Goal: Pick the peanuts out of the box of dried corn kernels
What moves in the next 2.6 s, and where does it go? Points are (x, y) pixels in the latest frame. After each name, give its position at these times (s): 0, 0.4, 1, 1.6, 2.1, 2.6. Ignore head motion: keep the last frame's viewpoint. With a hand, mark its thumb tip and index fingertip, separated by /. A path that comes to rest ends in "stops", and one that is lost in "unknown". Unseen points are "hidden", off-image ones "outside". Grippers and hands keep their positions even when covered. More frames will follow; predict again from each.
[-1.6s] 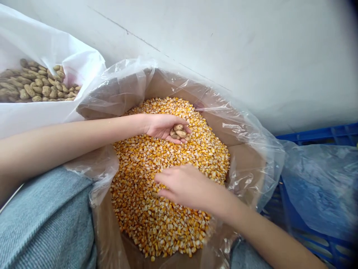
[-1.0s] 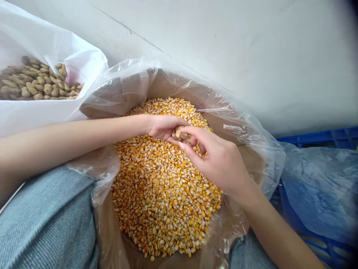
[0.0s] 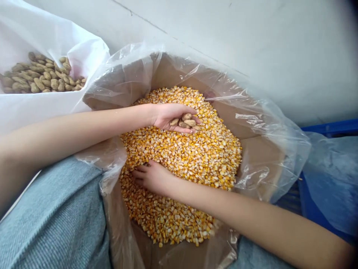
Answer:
handful of peanuts in shells: (185, 122) (186, 118) (185, 118) (185, 113) (184, 110) (182, 110)
dried yellow corn kernels: (180, 164) (176, 172) (181, 159) (175, 167) (179, 159) (180, 163)
left hand: (196, 114)/(201, 123) (197, 111)/(203, 120) (197, 110)/(203, 118) (196, 104)/(203, 112) (193, 104)/(199, 109) (191, 102)/(197, 109)
right hand: (141, 183)/(140, 183) (178, 150)/(175, 155) (158, 184)/(152, 177) (207, 165)/(204, 169) (136, 226)/(128, 218) (124, 191)/(116, 182)

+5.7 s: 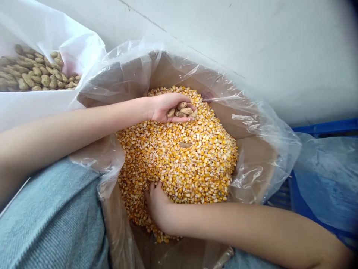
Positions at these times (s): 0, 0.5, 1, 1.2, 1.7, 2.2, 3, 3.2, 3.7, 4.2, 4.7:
handful of peanuts in shells: (182, 110) (181, 110) (182, 108) (182, 108) (182, 106) (181, 106) (180, 116) (183, 117) (183, 115) (180, 117) (184, 116)
peanut in shell: (185, 145) (185, 145) (185, 145) (185, 145) (185, 145) (185, 145) (185, 114) hidden hidden hidden hidden
pair of peanuts in shells: hidden hidden hidden hidden (136, 175) (136, 175) (136, 175) (136, 175) (144, 159) (180, 113) hidden
dried yellow corn kernels: (176, 166) (176, 167) (176, 168) (169, 170) (165, 172) (165, 172) (165, 172) (165, 172) (165, 172) (165, 172) (178, 165)
left hand: (192, 103)/(198, 109) (190, 103)/(193, 108) (191, 101)/(195, 106) (192, 100)/(196, 105) (192, 97)/(196, 103) (192, 97)/(195, 102) (194, 110)/(194, 112) (194, 110)/(196, 114) (191, 108)/(196, 113) (194, 110)/(195, 114) (191, 105)/(197, 114)

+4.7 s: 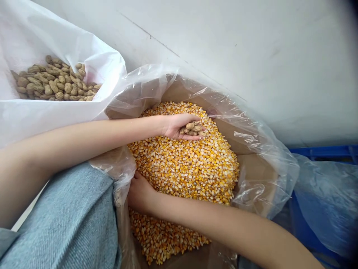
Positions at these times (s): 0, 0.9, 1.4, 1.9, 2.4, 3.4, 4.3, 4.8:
dried yellow corn kernels: (182, 176) (175, 185) (179, 176) (181, 172) (178, 174) (176, 180) stops
right hand: (122, 193)/(125, 192) (191, 177)/(189, 173) unknown

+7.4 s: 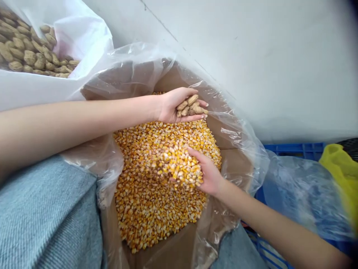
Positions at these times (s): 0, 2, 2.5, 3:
left hand: (197, 94)/(207, 107) (197, 100)/(204, 112) stops
right hand: (191, 149)/(175, 147) (153, 193)/(143, 209) unknown

